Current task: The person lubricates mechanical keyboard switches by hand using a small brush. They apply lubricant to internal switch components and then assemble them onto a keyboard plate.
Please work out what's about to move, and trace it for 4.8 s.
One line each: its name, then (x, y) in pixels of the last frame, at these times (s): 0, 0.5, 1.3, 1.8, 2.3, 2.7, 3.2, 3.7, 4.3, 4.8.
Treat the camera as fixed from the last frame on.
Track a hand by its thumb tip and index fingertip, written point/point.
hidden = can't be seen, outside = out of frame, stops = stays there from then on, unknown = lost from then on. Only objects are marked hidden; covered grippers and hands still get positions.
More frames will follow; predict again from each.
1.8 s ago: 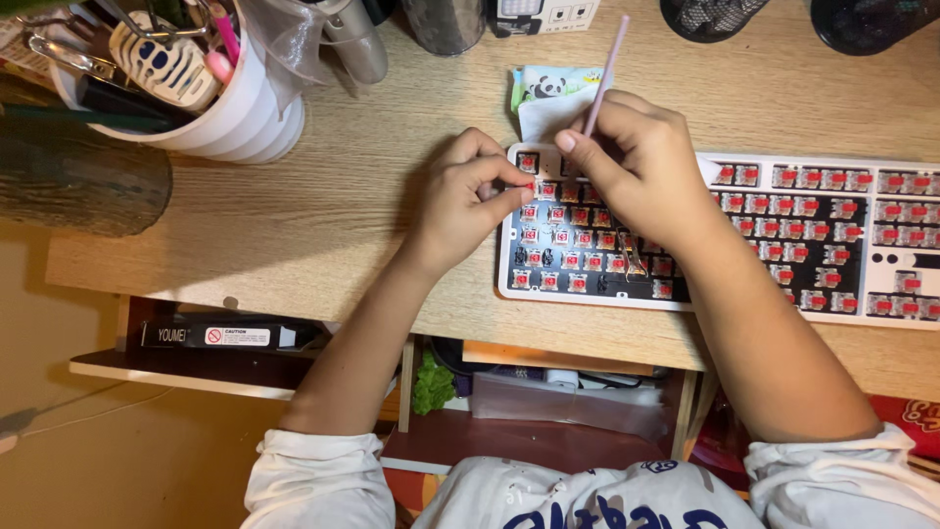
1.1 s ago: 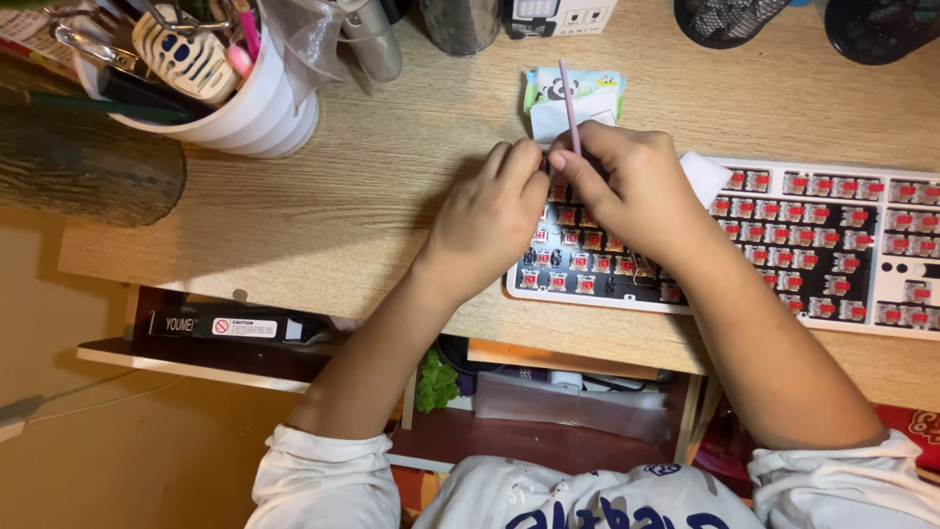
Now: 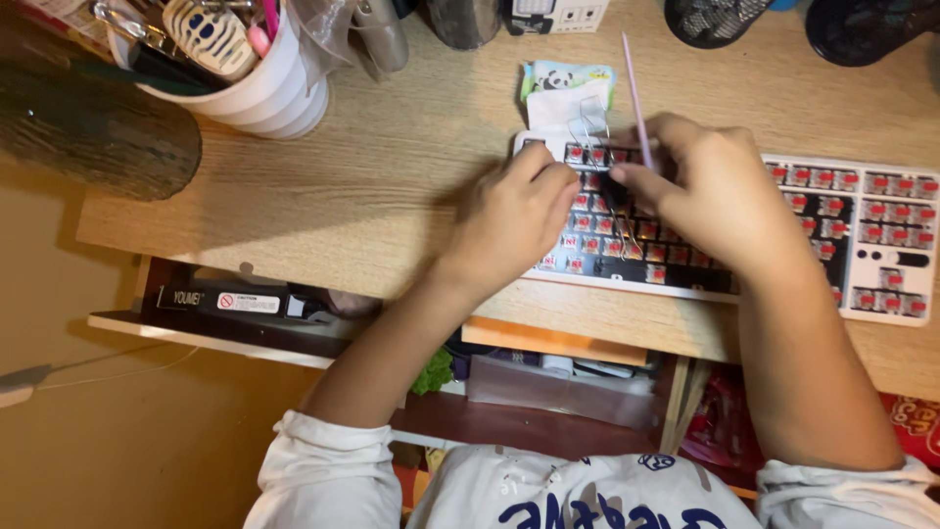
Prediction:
thin pink brush: (637, 110) (631, 151) (633, 191) (634, 218) (595, 161) hidden hidden hidden (634, 209) (620, 143)
black wire keycap and switch puller: (613, 188) (621, 171) (572, 132) (581, 124) (574, 133) (579, 136) (578, 135) (575, 132) (626, 90) (614, 170)
red-stem keyboard switch: (554, 170) (554, 170) (554, 170) (554, 170) (554, 170) (554, 170) hidden hidden (543, 151) (595, 191)
white folded tissue: (694, 157) (686, 148) hidden hidden (692, 151) (690, 155) (687, 153) (686, 150) (680, 151) (675, 151)
left hand: (574, 193)/(569, 181) (631, 178)/(588, 170) (567, 138)/(556, 146) (535, 145)/(545, 129) (536, 170)/(537, 165) (538, 170)/(537, 167) (548, 177)/(539, 163) (548, 173)/(538, 154) (551, 169)/(533, 154) (602, 205)/(604, 187)
right hand: (614, 174)/(624, 144) (642, 193)/(656, 174) (580, 168)/(583, 142) (566, 157)/(570, 134) (564, 174)/(562, 142) (567, 171)/(567, 150) (568, 165)/(565, 146) (567, 160)/(565, 140) (593, 133)/(598, 115) (615, 218)/(634, 197)

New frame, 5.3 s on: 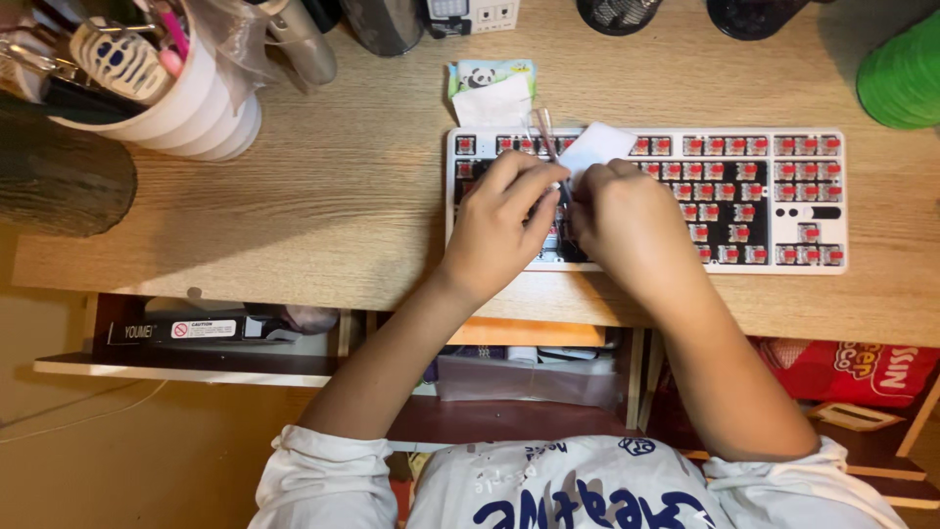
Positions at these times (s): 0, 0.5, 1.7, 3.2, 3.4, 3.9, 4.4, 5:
thin pink brush: (555, 154) (558, 146) (597, 77) (595, 63) (587, 59) (621, 48) (622, 45) (614, 65)
black wire keycap and switch puller: (562, 185) (568, 163) (569, 192) stops
red-stem keyboard switch: (557, 188) (566, 186) (523, 159) (501, 140) (498, 140) (494, 133) (495, 137) (500, 138)
white folded tissue: (596, 148) (602, 145) hidden hidden hidden hidden (586, 180) (591, 186)
left hand: (552, 196)/(559, 172) (564, 196)/(570, 176) (526, 170)/(514, 138) (511, 154)/(477, 112) (511, 153)/(477, 113) (501, 143)/(480, 116) (506, 144)/(496, 112) (509, 151)/(490, 101)
right hand: (576, 204)/(587, 192) (579, 204)/(592, 194) (566, 140)/(563, 125) (523, 98)/(540, 102) (522, 101)/(540, 108) (539, 88)/(558, 96) (548, 86)/(568, 73) (535, 103)/(561, 97)

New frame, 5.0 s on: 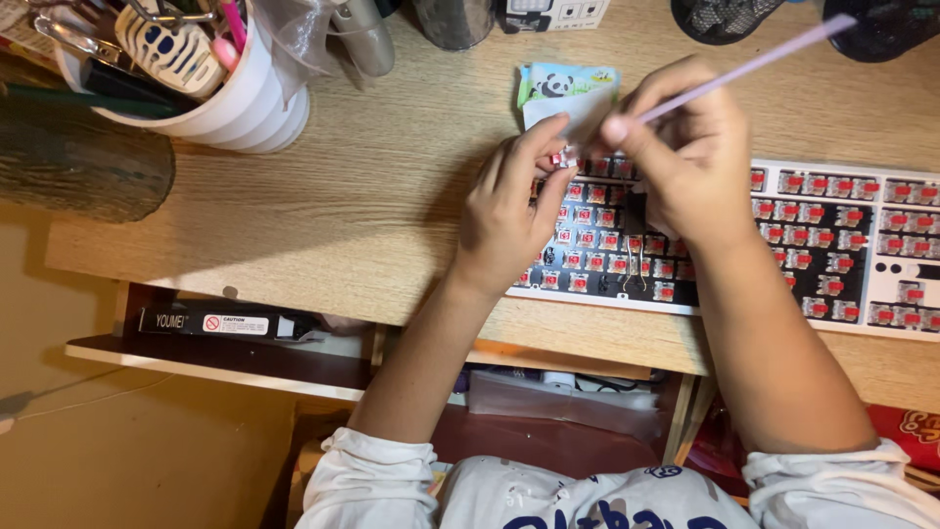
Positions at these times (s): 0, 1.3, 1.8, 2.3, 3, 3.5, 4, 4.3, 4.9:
thin pink brush: (705, 88) (690, 92) (665, 112) (702, 80) (689, 108) (654, 111) (675, 123) (656, 113) (705, 93)
white folded tissue: (660, 217) hidden hidden (659, 210) (698, 189) (729, 173) hidden hidden hidden
left hand: (571, 169)/(560, 116) (577, 169)/(567, 140) (576, 178)/(563, 154) (575, 177)/(567, 144) (574, 180)/(567, 155) (572, 180)/(563, 154) (570, 177)/(561, 151) (571, 177)/(561, 151) (573, 174)/(569, 135)
right hand: (608, 121)/(638, 118) (597, 139)/(613, 128) (581, 148)/(605, 142) (621, 112)/(614, 126) (604, 125)/(604, 137) (602, 132)/(605, 144) (603, 133)/(601, 139) (604, 129)/(607, 140) (630, 108)/(621, 123)

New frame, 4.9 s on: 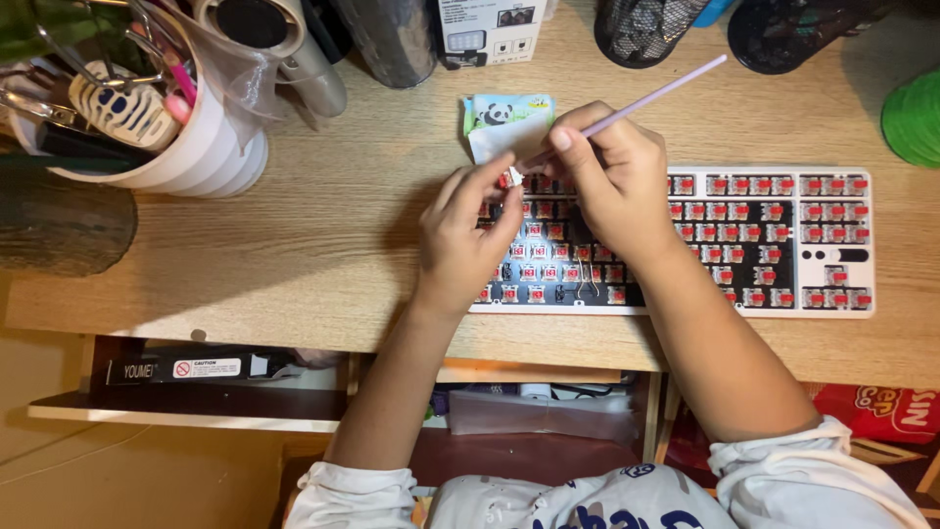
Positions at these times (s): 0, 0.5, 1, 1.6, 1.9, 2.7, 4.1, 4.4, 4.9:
thin pink brush: (623, 112) (616, 103) (586, 110) (551, 137) (554, 126) (610, 100) (589, 131) (548, 163) (537, 162)
red-stem keyboard switch: (510, 178) (515, 182) (511, 182) (510, 179) (515, 168) (503, 178) (493, 173) (483, 173) (486, 187)
white folded tissue: hidden hidden hidden hidden hidden hidden (599, 229) (616, 213) (646, 184)
left hand: (519, 192)/(509, 157) (525, 194)/(515, 163) (519, 191)/(509, 162) (516, 187)/(510, 151) (517, 187)/(508, 148) (496, 180)/(502, 166) (495, 180)/(492, 157) (482, 176)/(491, 156) (486, 188)/(494, 178)
right hand: (559, 129)/(555, 143) (553, 137)/(552, 146) (540, 147)/(541, 158) (525, 183)/(509, 162) (530, 176)/(514, 155) (560, 130)/(553, 157) (542, 165)/(539, 152) (513, 185)/(516, 179) (502, 202)/(519, 194)

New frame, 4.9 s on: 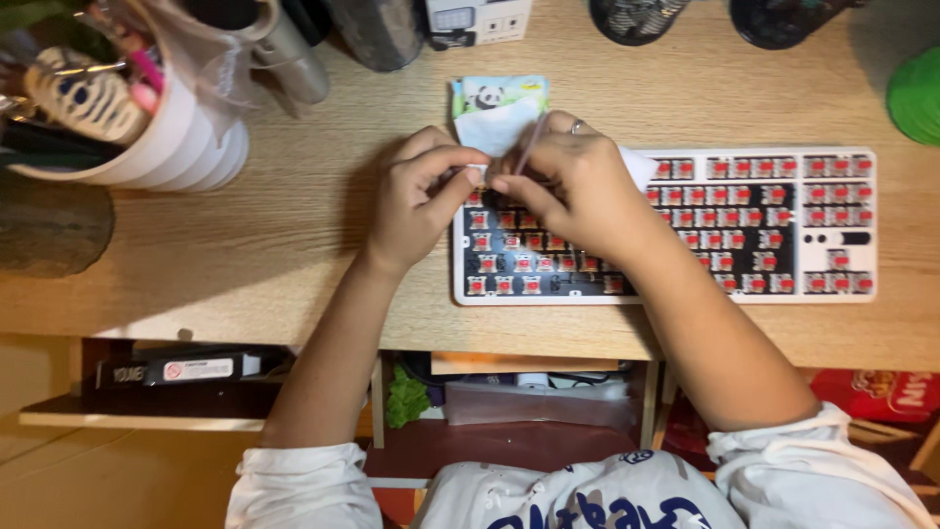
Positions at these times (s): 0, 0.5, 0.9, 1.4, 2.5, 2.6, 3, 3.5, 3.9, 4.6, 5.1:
thin pink brush: (527, 147) (523, 144) (524, 148) (535, 144) (530, 149) (532, 155) (540, 139) (527, 153) (526, 160) (574, 95) (575, 97)
right hand: (492, 189)/(510, 180) (487, 185)/(503, 178) (490, 191)/(501, 185) (497, 174)/(509, 171) (494, 185)/(501, 180) (493, 187)/(499, 178) (506, 177)/(512, 167) (497, 183)/(510, 175) (493, 187)/(503, 180) (530, 131)/(541, 134) (528, 132)/(536, 132)

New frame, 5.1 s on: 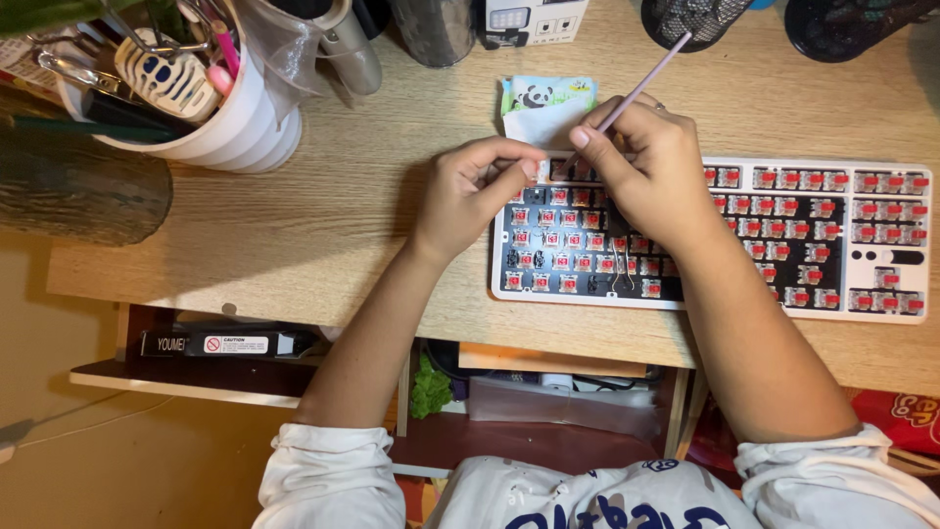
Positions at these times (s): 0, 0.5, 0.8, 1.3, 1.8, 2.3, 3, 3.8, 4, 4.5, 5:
thin pink brush: (627, 100) (625, 101) (623, 103) (622, 104) (612, 104) (533, 135) (600, 178) (593, 173) (576, 155) (505, 197) (510, 197)
black wire keycap and switch puller: (618, 223) (618, 223) (618, 223) (618, 223) (618, 223) (618, 223) (615, 211) (635, 181) (606, 176) (506, 196) (498, 195)
red-stem keyboard switch: (538, 170) (535, 166) (535, 170) (530, 184) (533, 193) hidden hidden hidden hidden hidden hidden
white folded tissue: hidden hidden hidden hidden hidden (663, 175) (651, 161) (671, 159) (694, 172) (650, 174) (642, 175)
left hand: (530, 167)/(541, 154) (531, 179)/(536, 150) (536, 185)/(541, 157) (540, 190)/(537, 168) (537, 200)/(543, 191) (518, 192)/(535, 176) (587, 209)/(584, 207) (586, 199)/(584, 185) (545, 193)/(544, 171) (500, 203)/(501, 190) (502, 209)/(504, 193)
right hand: (577, 132)/(585, 133) (576, 136)/(582, 135) (574, 137)/(580, 136) (575, 137)/(581, 136) (566, 140)/(575, 139) (530, 176)/(538, 167) (600, 223)/(631, 204) (590, 215)/(598, 192) (565, 188)/(576, 161) (519, 210)/(522, 179) (517, 207)/(518, 183)

